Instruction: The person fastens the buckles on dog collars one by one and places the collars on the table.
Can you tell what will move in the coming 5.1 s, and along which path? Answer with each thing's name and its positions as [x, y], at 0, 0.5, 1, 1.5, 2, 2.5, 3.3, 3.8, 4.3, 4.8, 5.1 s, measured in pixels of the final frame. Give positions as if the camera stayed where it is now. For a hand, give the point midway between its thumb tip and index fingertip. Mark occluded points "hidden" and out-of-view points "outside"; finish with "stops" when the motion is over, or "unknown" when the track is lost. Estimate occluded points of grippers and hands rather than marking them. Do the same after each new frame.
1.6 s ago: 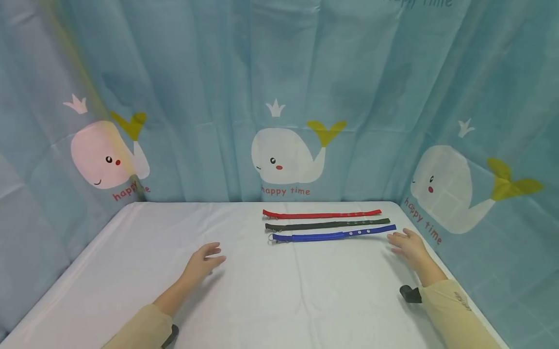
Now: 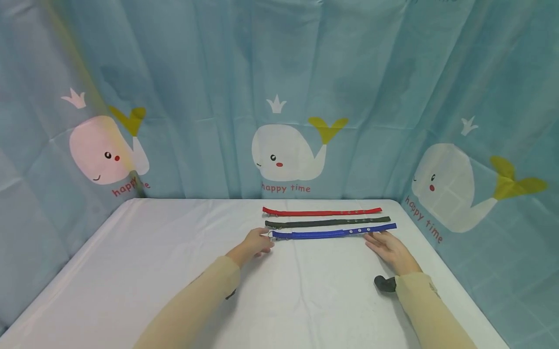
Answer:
blue dog collar: [331, 235] [331, 234] [331, 235] [328, 238] [321, 241] [311, 250] [304, 254] [302, 259] [301, 265] [300, 271] [301, 273]
left hand: [264, 239] [266, 239] [271, 236] [269, 233] [261, 228] [252, 231] [241, 234] [239, 234] [243, 235] [248, 239] [250, 241]
right hand: [375, 235] [372, 232] [365, 228] [360, 230] [352, 230] [346, 229] [340, 226] [329, 228] [318, 231] [310, 236] [308, 238]

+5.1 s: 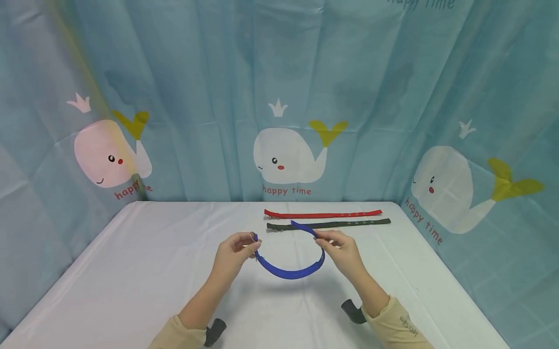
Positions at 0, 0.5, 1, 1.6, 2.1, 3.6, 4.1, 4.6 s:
blue dog collar: [303, 273] [302, 276] [302, 278] [301, 280] [299, 282] [298, 284] [296, 287] [296, 288]
left hand: [253, 242] [256, 244] [261, 247] [265, 250] [267, 252] [275, 251] stops
right hand: [310, 239] [305, 243] [302, 247] [297, 252] [295, 254] [293, 256] [291, 257] [289, 258]

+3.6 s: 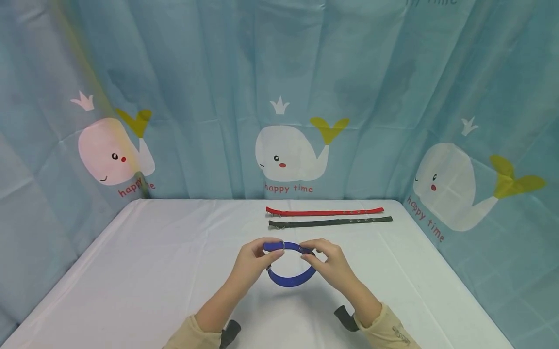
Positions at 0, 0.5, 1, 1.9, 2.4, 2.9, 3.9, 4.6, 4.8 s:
right hand: [295, 253] [292, 254] [291, 255] [296, 252] [291, 250] [290, 252] [293, 250] [293, 245] [290, 240]

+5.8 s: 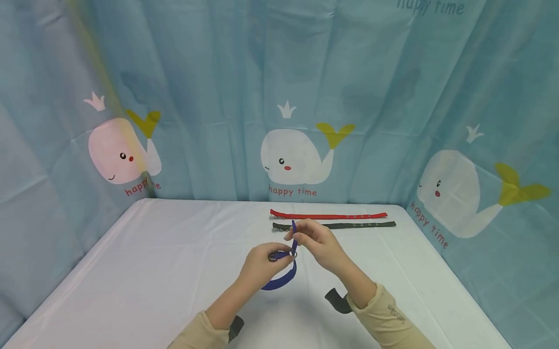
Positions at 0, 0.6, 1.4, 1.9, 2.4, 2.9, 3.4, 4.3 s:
left hand: [288, 258] [289, 260] [277, 255] [275, 258] [276, 259] [276, 259] [273, 259] [273, 253]
right hand: [285, 236] [289, 232] [295, 239] [291, 253] [290, 254] [287, 256] [285, 255] [282, 256]

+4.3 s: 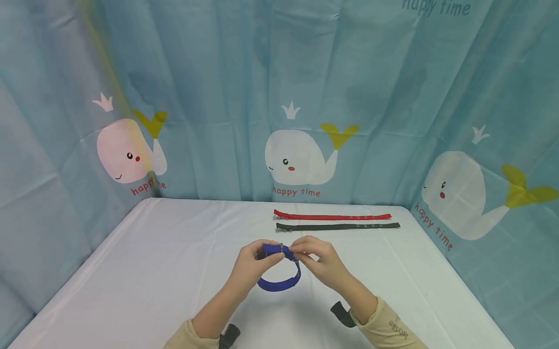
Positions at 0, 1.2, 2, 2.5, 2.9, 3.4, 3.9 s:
left hand: [276, 253] [285, 264] [288, 267] [286, 265] [289, 265] [286, 260] [287, 260]
right hand: [286, 256] [273, 253] [274, 256] [278, 247] [286, 237] [291, 233] [291, 231]

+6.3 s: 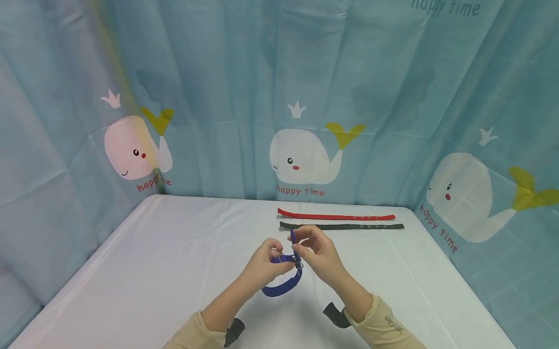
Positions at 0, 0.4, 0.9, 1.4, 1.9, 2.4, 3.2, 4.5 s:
blue dog collar: [289, 284] [289, 281] [291, 282] [281, 277] [277, 281] [276, 280] [275, 281] [264, 277]
left hand: [283, 261] [284, 259] [282, 257] [276, 259] [276, 263] [277, 264] [270, 259] [253, 244]
right hand: [288, 242] [288, 249] [290, 246] [291, 254] [292, 261] [291, 262] [284, 255] [273, 253]

